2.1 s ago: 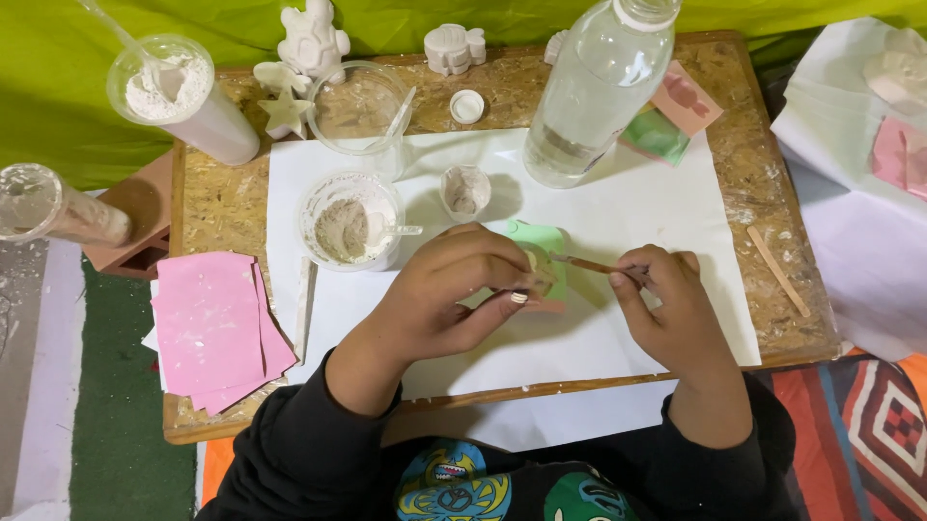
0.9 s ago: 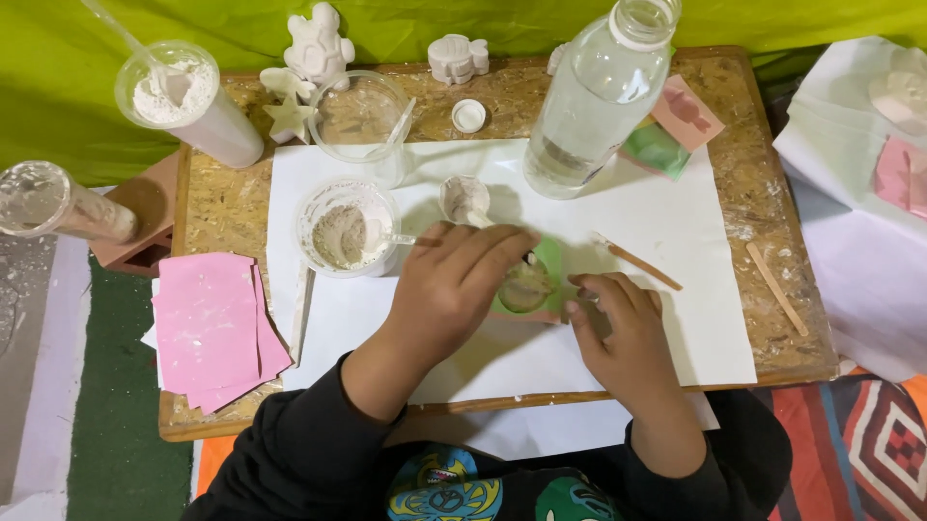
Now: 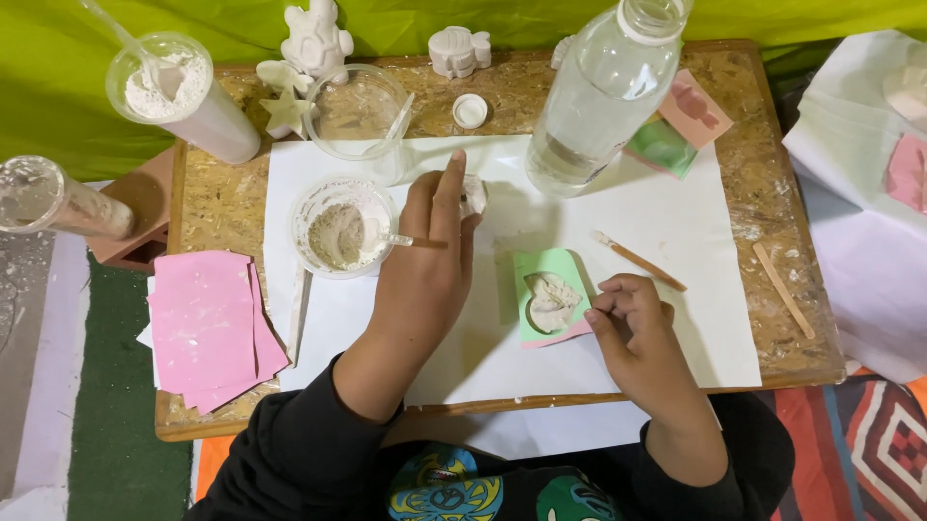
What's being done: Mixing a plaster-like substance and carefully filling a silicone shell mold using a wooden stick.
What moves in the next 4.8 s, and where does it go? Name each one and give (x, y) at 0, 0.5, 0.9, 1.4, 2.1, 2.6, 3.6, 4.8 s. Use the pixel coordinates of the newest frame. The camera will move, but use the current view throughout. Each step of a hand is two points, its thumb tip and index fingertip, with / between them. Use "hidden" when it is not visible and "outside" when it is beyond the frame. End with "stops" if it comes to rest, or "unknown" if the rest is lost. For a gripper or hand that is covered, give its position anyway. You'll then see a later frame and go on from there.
green and pink silicone shell mold: (550, 297) (560, 294) (560, 301) (536, 307) (532, 300) (530, 306) stops
plaster-tipped wooden stick: (640, 262) (640, 262) (640, 262) (640, 262) (640, 262) (632, 262) (581, 289) (620, 293)
left hand: (464, 212)/(454, 157) (511, 261)/(513, 235) (500, 281)/(504, 271) (482, 294)/(482, 283) (480, 292)/(472, 306) stops
right hand: (593, 311)/(604, 290) (606, 301)/(618, 276) (609, 288)/(631, 276) (587, 284)/(602, 277) (590, 295)/(602, 281) (617, 283)/(624, 270) (605, 287)/(595, 293) (653, 291)/(647, 302)

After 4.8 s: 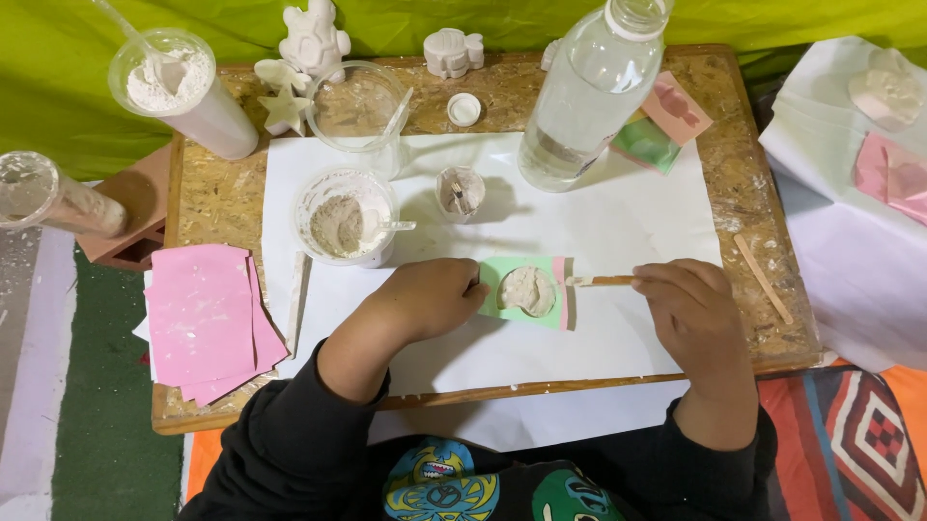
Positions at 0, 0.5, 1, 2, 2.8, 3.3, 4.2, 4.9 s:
plaster-tipped wooden stick: (611, 281) (636, 280) stops
left hand: (474, 287)/(466, 299) (479, 276)/(476, 280) (480, 293)/(472, 302) (470, 288)/(460, 306) (461, 286)/(460, 303) (462, 289)/(461, 305) (479, 290)/(477, 294) (472, 295)/(470, 302)
right hand: (642, 279)/(637, 290) (581, 311)/(583, 283) (565, 303)/(571, 293) (569, 297)/(584, 289) (568, 298)/(583, 291) (562, 297)/(573, 294) (554, 265)/(563, 236) (555, 282)/(571, 252)

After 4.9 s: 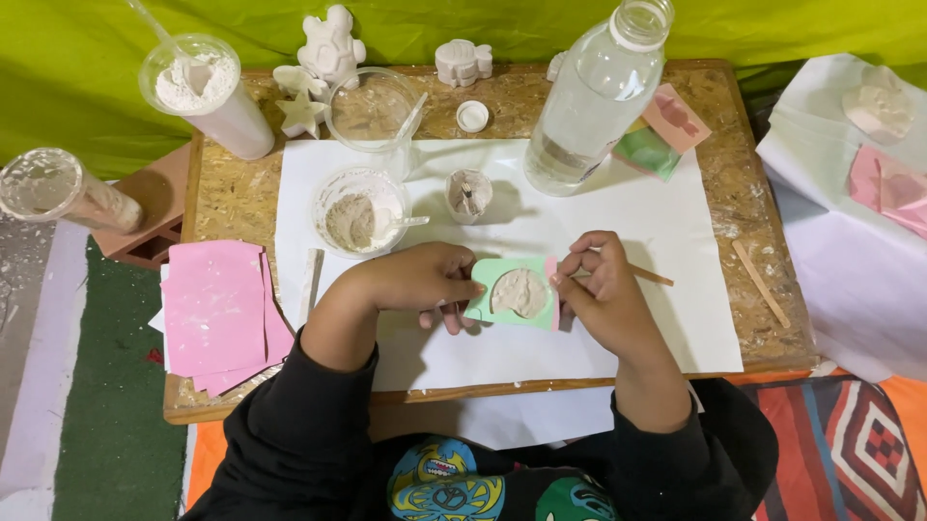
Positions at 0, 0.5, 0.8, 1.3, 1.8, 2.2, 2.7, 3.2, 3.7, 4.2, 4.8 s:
right hand: (558, 280)/(574, 251) (569, 281)/(583, 258) (562, 284)/(575, 262) (560, 286)/(569, 271) (551, 292)/(557, 282) (566, 283)/(578, 273) (565, 287)/(578, 277) (562, 286)/(574, 274) (558, 290)/(569, 275) (554, 293)/(559, 280) (567, 281)/(579, 267)

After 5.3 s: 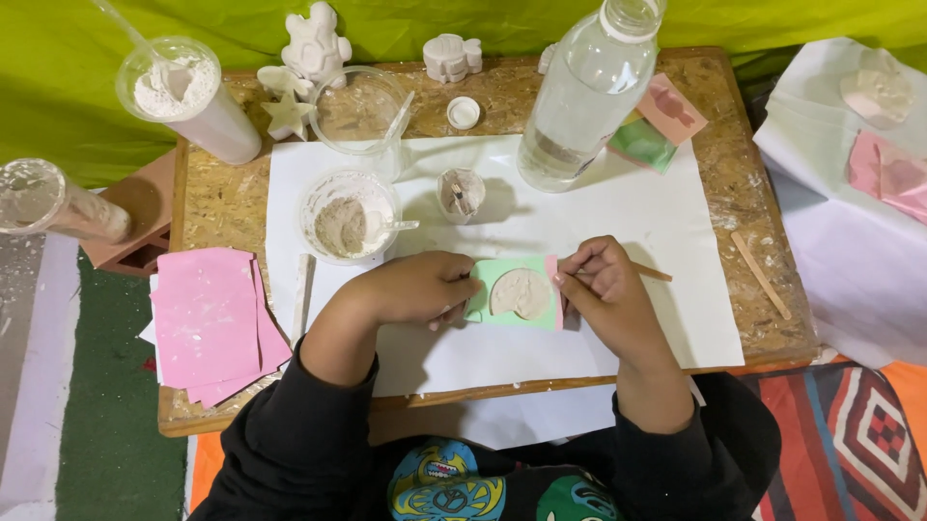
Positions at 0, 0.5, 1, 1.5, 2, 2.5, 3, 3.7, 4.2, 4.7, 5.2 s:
left hand: (474, 284)/(469, 311) (478, 281)/(473, 304) (480, 279)/(465, 290) (477, 272)/(467, 279) (484, 262)/(485, 262) (484, 269)/(488, 254) (481, 271)/(487, 255) (482, 271)/(487, 257) (479, 278)/(488, 264) (477, 275)/(487, 258) (471, 281)/(480, 263)
right hand: (565, 277)/(579, 262) (565, 270)/(579, 258) (566, 265)/(566, 259) (564, 287)/(554, 263) (557, 294)/(553, 260) (559, 295)/(559, 260) (562, 276)/(567, 264) (563, 275)/(572, 272) (559, 275)/(568, 271) (556, 273)/(558, 270) (555, 276)/(561, 260)

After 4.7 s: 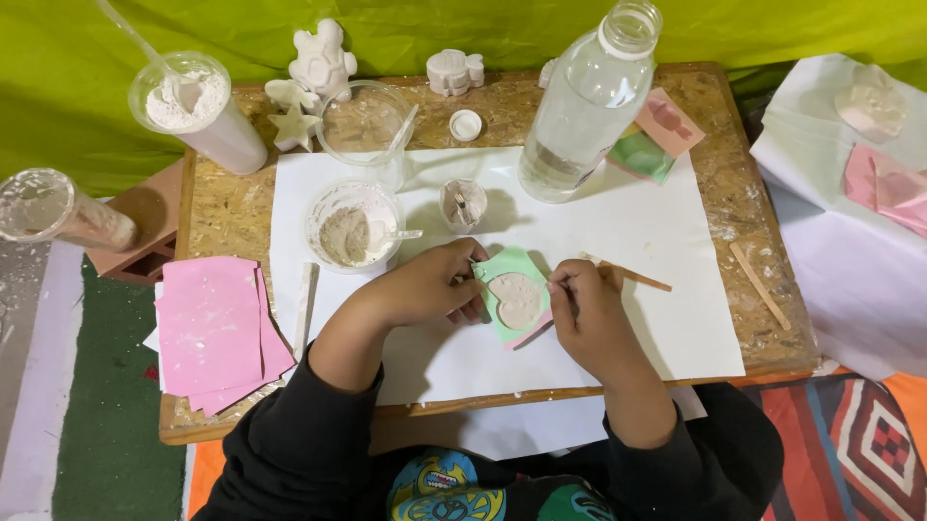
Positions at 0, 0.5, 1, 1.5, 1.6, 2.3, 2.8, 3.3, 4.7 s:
left hand: (478, 287)/(488, 270) (472, 293)/(481, 276) (472, 287)/(466, 304) (479, 293)/(470, 321) (477, 292)/(466, 319) (472, 300)/(460, 326) (478, 296)/(466, 319) stops
right hand: (556, 285)/(557, 282) (554, 288)/(561, 273) (557, 286)/(565, 273) (569, 274)/(587, 261) (566, 275)/(580, 262) (556, 288)/(559, 260) (562, 281)/(569, 250) (558, 290)/(547, 259) (566, 282)/(580, 262)

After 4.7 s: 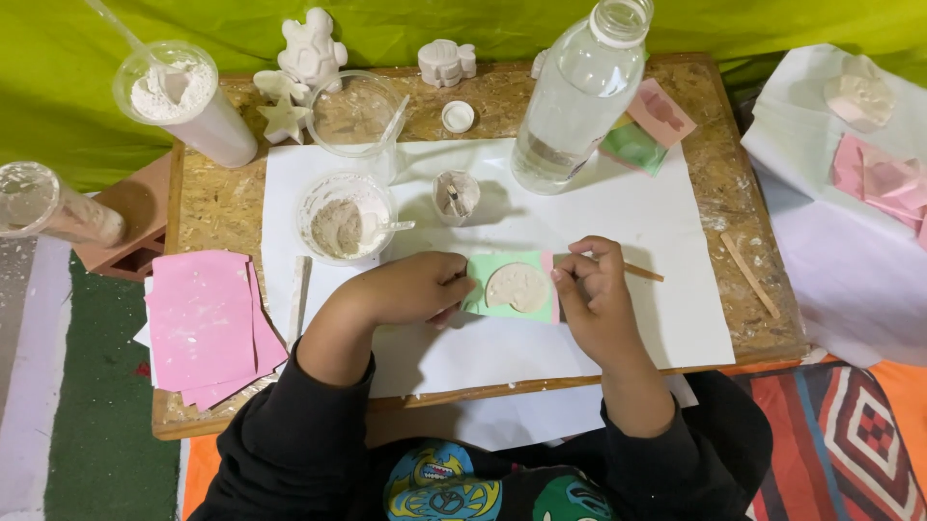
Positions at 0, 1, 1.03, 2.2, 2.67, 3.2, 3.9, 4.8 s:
left hand: (466, 284)/(458, 309) (459, 281)/(451, 306) (459, 281)/(451, 306) (461, 278)/(457, 299) stops
right hand: (559, 273)/(573, 253) (553, 276)/(559, 258) (551, 277)/(557, 258) (555, 278)/(563, 260) (558, 273)/(567, 258) (551, 276)/(556, 258) (559, 273)/(570, 256) (550, 278)/(554, 258)

